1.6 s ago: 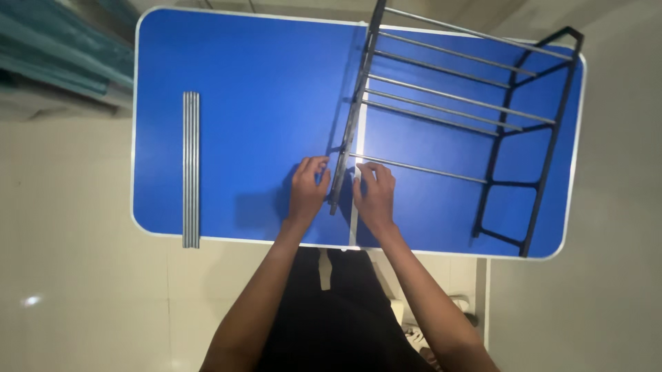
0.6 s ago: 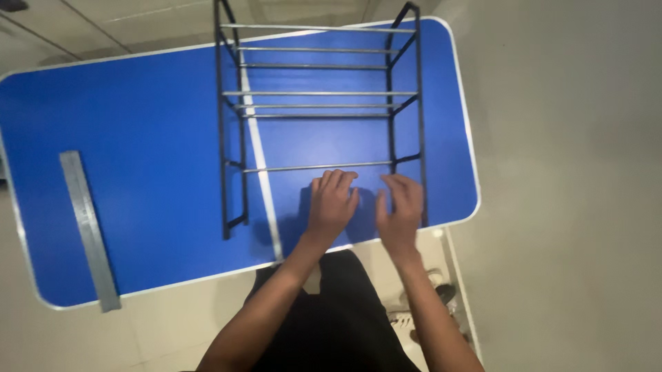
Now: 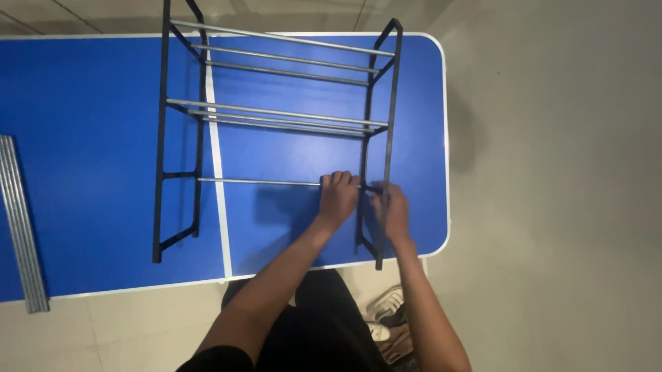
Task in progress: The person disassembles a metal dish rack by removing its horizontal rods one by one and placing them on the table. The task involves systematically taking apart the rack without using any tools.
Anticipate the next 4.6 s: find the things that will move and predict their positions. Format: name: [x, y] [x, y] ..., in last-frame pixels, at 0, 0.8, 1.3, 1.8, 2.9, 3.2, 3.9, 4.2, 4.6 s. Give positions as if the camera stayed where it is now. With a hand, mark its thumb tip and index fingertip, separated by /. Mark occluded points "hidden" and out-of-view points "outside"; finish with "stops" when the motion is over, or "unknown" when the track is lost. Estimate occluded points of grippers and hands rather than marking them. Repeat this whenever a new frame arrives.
silver metal rod: [281, 183] [277, 184] [272, 188] [270, 199] [271, 216] [277, 223] [251, 211] [134, 209] [32, 271]
left hand: [353, 188]/[356, 183] [358, 189]/[357, 187] [359, 191]/[353, 188] [354, 193]/[348, 192] [330, 213]/[326, 207] [331, 218]/[332, 206] [295, 216]/[301, 204] [205, 224]/[212, 206] [68, 264]/[63, 257]
right hand: [376, 193]/[378, 181] [368, 190]/[366, 185] [368, 190]/[367, 184] [374, 193]/[375, 182] [365, 204]/[364, 195] [381, 206]/[375, 196] [403, 213]/[397, 206] [270, 219]/[262, 207] [124, 242]/[112, 236]

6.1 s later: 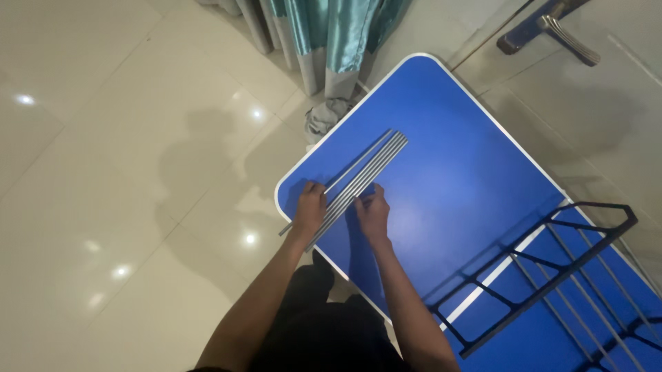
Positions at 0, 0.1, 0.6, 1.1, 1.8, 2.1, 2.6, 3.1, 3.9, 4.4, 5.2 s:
silver metal rod: [335, 182] [337, 180] [341, 182] [339, 186] [347, 189] [358, 176] stops
silver metal rod: [614, 337] [614, 337] [614, 337] [614, 337] [614, 337] [614, 337] [614, 337] [614, 337] [594, 350] stops
black-framed metal rack: [574, 329] [574, 329] [574, 329] [574, 329] [574, 329] [574, 329] [574, 329] [574, 329] [553, 330] [548, 324] [548, 324]
left hand: [322, 194]/[326, 188] [324, 192]/[327, 186] [327, 197]/[331, 187] [326, 200]/[331, 190] [334, 211]/[338, 197] [356, 224]/[358, 209] [429, 256]/[432, 238] [520, 275]/[524, 251] [510, 276]/[524, 261] [524, 266]/[529, 258] [515, 259]/[517, 252]
right hand: [356, 199]/[373, 184] [355, 197]/[372, 182] [353, 199]/[370, 182] [350, 200]/[367, 183] [359, 211]/[374, 192] [375, 227]/[392, 206] [445, 266]/[469, 247] [554, 295]/[575, 285] [551, 299]/[552, 290] [529, 269]/[532, 263] [524, 266]/[532, 271]

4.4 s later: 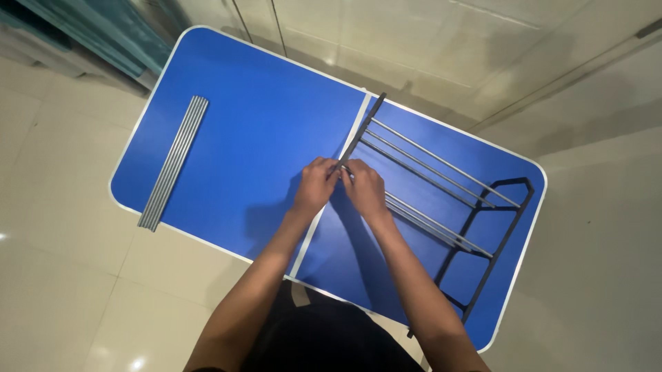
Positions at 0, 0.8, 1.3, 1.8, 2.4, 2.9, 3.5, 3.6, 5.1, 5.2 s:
silver metal rod: [416, 211] [416, 211] [421, 210] [421, 210] [425, 204] [424, 205] [414, 199] [413, 200] [243, 225] [223, 227]
left hand: [337, 170]/[339, 162] [335, 170]/[336, 163] [348, 177]/[350, 158] [434, 215]/[448, 205] [487, 246]/[491, 244] [493, 249]/[487, 244] [486, 246]/[479, 238] [485, 242]/[479, 237] [268, 219]/[265, 210] [249, 221]/[245, 213]
right hand: [342, 171]/[343, 166] [341, 171]/[350, 172] [364, 182]/[370, 165] [454, 231]/[465, 219] [505, 256]/[516, 241] [501, 256]/[513, 241] [502, 255]/[514, 242] [497, 255]/[508, 243] [279, 215]/[274, 209] [259, 217]/[254, 212]

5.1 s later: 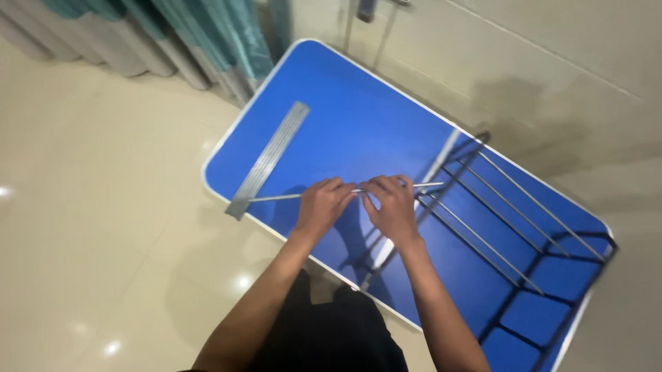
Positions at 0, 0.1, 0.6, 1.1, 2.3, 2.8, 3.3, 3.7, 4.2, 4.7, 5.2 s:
silver metal rod: [343, 192] [326, 190] [264, 166] [246, 142] [254, 135] [246, 132] [239, 119] stops
silver metal rod: [483, 243] [483, 243] [483, 243] [483, 243] [483, 243] [483, 243] [483, 243] [483, 243] [483, 243] [443, 212] [442, 213]
left hand: [354, 195]/[353, 186] [335, 194]/[333, 185] [254, 179]/[254, 169] [238, 152]/[241, 146] [243, 149]/[243, 143] [249, 153]/[247, 142] [288, 161]/[287, 147] [339, 165]/[341, 152] [385, 162]/[392, 149] [392, 160]/[393, 155] [391, 163]/[392, 157]
right hand: [366, 194]/[364, 187] [346, 192]/[343, 186] [296, 173]/[295, 158] [279, 166]/[281, 155] [262, 159]/[269, 141] [271, 161]/[272, 141] [308, 165]/[313, 144] [368, 170]/[371, 154] [412, 177]/[416, 164] [395, 167]/[396, 161] [395, 166]/[398, 165]

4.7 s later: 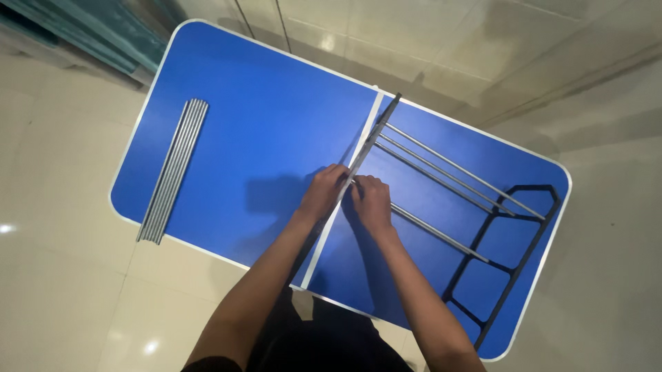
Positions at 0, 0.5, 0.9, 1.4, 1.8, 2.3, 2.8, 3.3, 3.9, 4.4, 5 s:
left hand: [347, 180]/[348, 174] [348, 181]/[348, 175] [350, 182]/[349, 175] [349, 183]/[350, 174] [349, 184]/[350, 177] [349, 185]/[348, 179] [347, 183]/[348, 178] [337, 179]/[344, 171] [435, 220]/[440, 211] [495, 257]/[505, 246] [504, 254]/[500, 250]
right hand: [353, 186]/[354, 179] [353, 186]/[356, 184] [355, 185]/[357, 184] [354, 187]/[357, 184] [352, 187]/[354, 184] [350, 187]/[356, 185] [352, 192]/[355, 187] [364, 200]/[371, 183] [441, 231]/[459, 214] [563, 287]/[575, 273] [520, 264]/[518, 258]

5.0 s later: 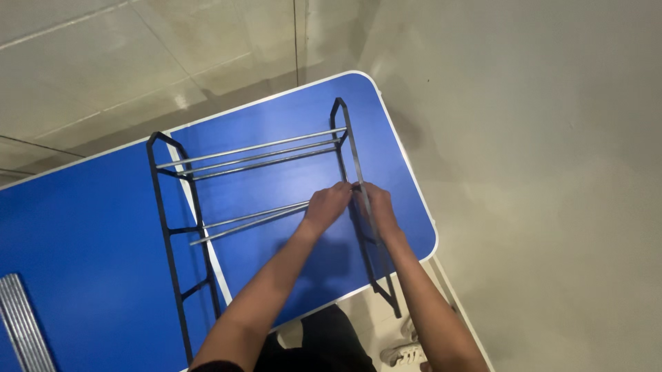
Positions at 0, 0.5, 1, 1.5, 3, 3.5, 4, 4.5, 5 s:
silver metal rod: [12, 339] [12, 339] [12, 339] [12, 339] [12, 339] [12, 339] [12, 339] [47, 365] [52, 360]
silver metal rod: [272, 217] [277, 228] [287, 209] [284, 200] [103, 341] [88, 347] [92, 343] [78, 341] [91, 336]
left hand: [349, 193]/[346, 191] [346, 194]/[342, 193] [371, 203]/[361, 197] [340, 213]/[335, 206] outside outside outside outside outside/[53, 368]
right hand: [358, 193]/[355, 189] [372, 185]/[370, 172] [377, 196]/[376, 192] [370, 211]/[370, 204] [66, 370]/[55, 370] [86, 358]/[68, 342] [105, 348]/[97, 323] [97, 356]/[83, 330] [96, 355]/[80, 329]

